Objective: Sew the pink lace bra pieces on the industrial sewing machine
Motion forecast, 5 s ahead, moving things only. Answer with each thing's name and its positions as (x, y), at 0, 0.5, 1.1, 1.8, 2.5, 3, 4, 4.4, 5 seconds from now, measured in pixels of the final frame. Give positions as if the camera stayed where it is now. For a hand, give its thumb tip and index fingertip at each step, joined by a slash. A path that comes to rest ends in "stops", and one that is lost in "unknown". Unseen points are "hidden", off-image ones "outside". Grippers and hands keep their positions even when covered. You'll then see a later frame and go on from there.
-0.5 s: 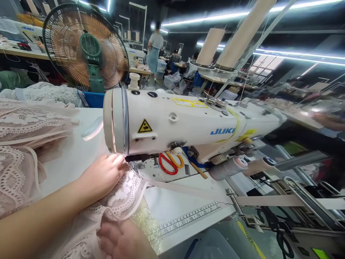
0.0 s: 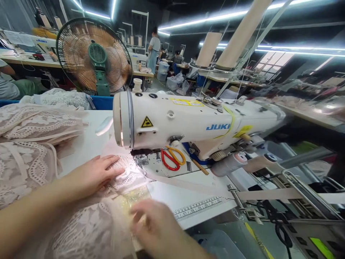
pink lace bra piece: (111, 205) (111, 205) (108, 198) (105, 185) (101, 191) (116, 190) (115, 188) (118, 187) (118, 186)
left hand: (108, 177)/(123, 172) (128, 203)/(134, 193) (129, 182)/(137, 184) (124, 162)/(133, 166) (115, 179)/(113, 187) unknown
right hand: (131, 225)/(126, 212) (147, 187)/(147, 192) (145, 187)/(142, 187) (146, 188)/(142, 188) (138, 203)/(132, 188) (134, 196)/(135, 203) (139, 199)/(134, 184) (142, 193)/(135, 177) (142, 191)/(135, 177)

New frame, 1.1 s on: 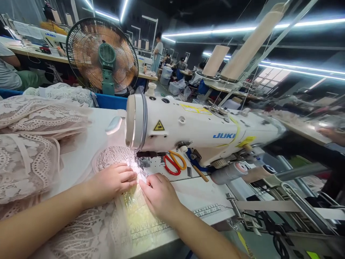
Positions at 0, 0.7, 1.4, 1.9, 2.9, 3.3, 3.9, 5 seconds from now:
pink lace bra piece: (109, 198) (107, 185) (104, 191) (118, 190) (117, 188) (120, 188) (119, 187) (119, 185)
left hand: (131, 183)/(139, 186) (127, 162)/(135, 167) (118, 179)/(116, 187) unknown
right hand: (146, 189)/(144, 189) (147, 191)/(144, 190) (140, 205)/(135, 189) (135, 197)/(136, 205) (141, 201)/(135, 185) (144, 195)/(137, 179) (144, 194)/(137, 178) (143, 189)/(137, 174)

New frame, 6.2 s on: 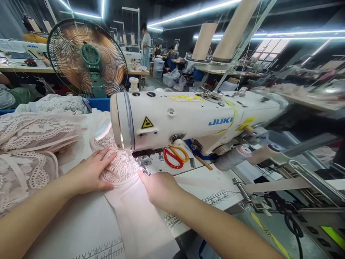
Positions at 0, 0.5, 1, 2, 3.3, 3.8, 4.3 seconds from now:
pink lace bra piece: (125, 178) (124, 174) (125, 178) (119, 162) (114, 143) stops
left hand: (110, 185)/(113, 153) (111, 168)/(112, 149) (134, 190)/(139, 180) (134, 206)/(146, 198) (124, 165)/(134, 165) (114, 151)/(118, 140) outside
right hand: (157, 195)/(140, 170) (159, 198)/(140, 171) (166, 211)/(155, 206) (162, 200)/(155, 200) (157, 200)/(141, 173) (154, 195)/(143, 182) (150, 194)/(142, 184)

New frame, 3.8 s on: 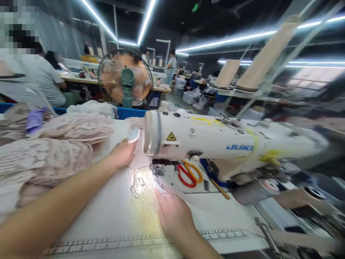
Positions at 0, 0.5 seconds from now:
left hand: (134, 153)/(139, 144) outside

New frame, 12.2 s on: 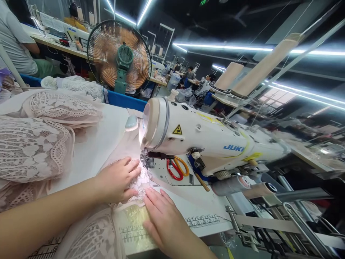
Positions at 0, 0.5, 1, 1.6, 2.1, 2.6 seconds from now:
pink lace bra piece: (116, 198) (110, 188) (110, 194) (107, 193) (106, 183) (105, 180)
left hand: (137, 192)/(140, 170) (129, 176)/(139, 162) (133, 192)/(143, 191) (132, 182)/(144, 184) (132, 165)/(140, 170) (130, 154)/(138, 160)
right hand: (143, 224)/(142, 199) (133, 219)/(133, 193) (159, 195)/(147, 187) (157, 196)/(148, 190) (152, 192)/(144, 171) (154, 195)/(145, 174)

